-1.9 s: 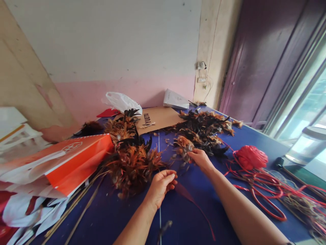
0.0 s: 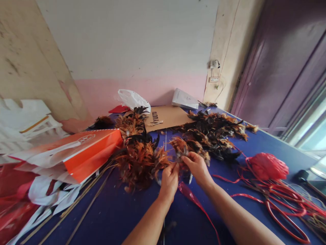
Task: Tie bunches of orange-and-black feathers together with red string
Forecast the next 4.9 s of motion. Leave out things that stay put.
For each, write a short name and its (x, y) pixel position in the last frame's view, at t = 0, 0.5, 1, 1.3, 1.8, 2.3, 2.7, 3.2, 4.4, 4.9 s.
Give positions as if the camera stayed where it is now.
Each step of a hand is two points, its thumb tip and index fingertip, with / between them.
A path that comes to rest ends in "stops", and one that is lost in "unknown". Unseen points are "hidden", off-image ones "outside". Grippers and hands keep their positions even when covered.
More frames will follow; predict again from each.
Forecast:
small bunch of orange-brown feathers: (180, 150) (166, 159) (163, 157) (167, 156) (171, 158) (171, 158) (174, 158) (176, 159) stops
right hand: (182, 157)/(184, 159) (180, 163)/(178, 164) (177, 164)/(173, 162) (181, 162)/(182, 167) (182, 166)/(184, 171) (181, 169)/(183, 174) (181, 167)/(184, 172) (182, 167)/(186, 172) (182, 169)/(186, 172) (184, 174)/(187, 178)

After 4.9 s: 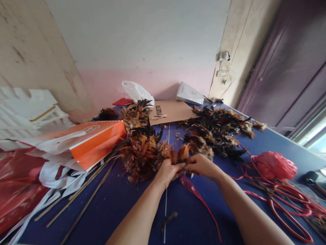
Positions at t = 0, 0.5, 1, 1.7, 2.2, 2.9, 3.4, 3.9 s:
small bunch of orange-brown feathers: (179, 154) (180, 155) (175, 154) (173, 153) (176, 152) stops
left hand: (187, 164)/(186, 162) (188, 166)/(186, 165) (183, 161)/(183, 160) (183, 161)/(182, 159) (182, 158)/(183, 157) (184, 158)/(187, 169) (185, 161)/(187, 164) unknown
right hand: (186, 168)/(190, 172) (187, 169)/(188, 171) (184, 163)/(185, 168) (180, 168)/(182, 173) (181, 162)/(185, 170) (183, 163)/(185, 173) (182, 167)/(185, 175) (185, 167)/(188, 175)

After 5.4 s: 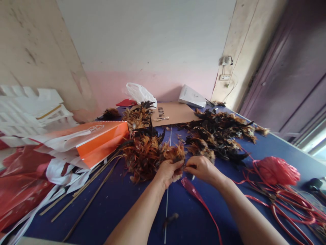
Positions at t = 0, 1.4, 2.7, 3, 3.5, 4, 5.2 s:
small bunch of orange-brown feathers: (175, 154) (175, 152) (174, 151) (174, 151) (185, 155) (186, 157) (188, 162)
short piece of red plastic string: (199, 198) (199, 198) (199, 198) (200, 199) (201, 192) (197, 194) (191, 196)
left hand: (185, 162)/(182, 163) (186, 159)/(186, 163) (184, 157)/(185, 159) (184, 158)/(185, 159) (191, 165)/(192, 165) (192, 167)/(192, 171) (187, 174)/(185, 179)
right hand: (186, 168)/(188, 172) (183, 163)/(186, 173) (195, 178)/(197, 184) (191, 180)/(190, 183) (195, 168)/(196, 171) (195, 170)/(194, 173) unknown

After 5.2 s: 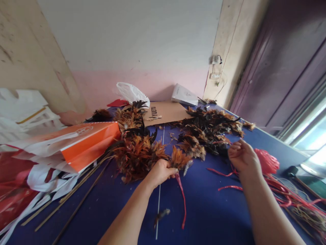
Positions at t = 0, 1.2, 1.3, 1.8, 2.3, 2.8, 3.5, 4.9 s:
small bunch of orange-brown feathers: (179, 159) (184, 154) (183, 155) (182, 157) (188, 174) (207, 178) (187, 153) (183, 155)
left hand: (178, 171)/(176, 176) (183, 167)/(186, 169) (184, 167)/(186, 169) (187, 167)/(186, 171) (193, 181)/(190, 187) (200, 184)/(199, 191) (185, 165)/(185, 165) (182, 165)/(177, 163)

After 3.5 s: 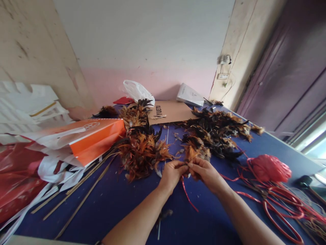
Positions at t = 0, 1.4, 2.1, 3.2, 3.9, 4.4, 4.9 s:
small bunch of orange-brown feathers: (192, 154) (188, 156) (192, 150) (193, 153) (189, 156) (188, 158) (185, 155)
left hand: (189, 166)/(189, 167) (186, 167)/(181, 164) (188, 163)/(186, 160) (187, 165)/(189, 163) (187, 165)/(182, 163) (183, 167)/(183, 162) (180, 162)/(180, 160)
right hand: (189, 163)/(192, 168) (185, 172)/(186, 176) (193, 159)/(193, 164) (191, 161)/(192, 163) (188, 164)/(187, 162) (188, 170)/(184, 168) (186, 167)/(188, 167)

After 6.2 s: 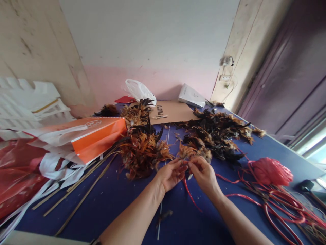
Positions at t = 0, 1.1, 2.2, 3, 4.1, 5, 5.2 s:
small bunch of orange-brown feathers: (186, 152) (189, 154) (195, 161) (192, 168) (187, 174) (187, 172) (185, 170)
left hand: (182, 162)/(181, 160) (182, 163)/(183, 162) (186, 168)/(185, 166) (191, 171)/(190, 170) (190, 169)/(188, 171) (191, 174)/(188, 176) (188, 171)/(187, 174)
right hand: (189, 163)/(190, 167) (187, 167)/(185, 164) (190, 168)/(187, 169) stops

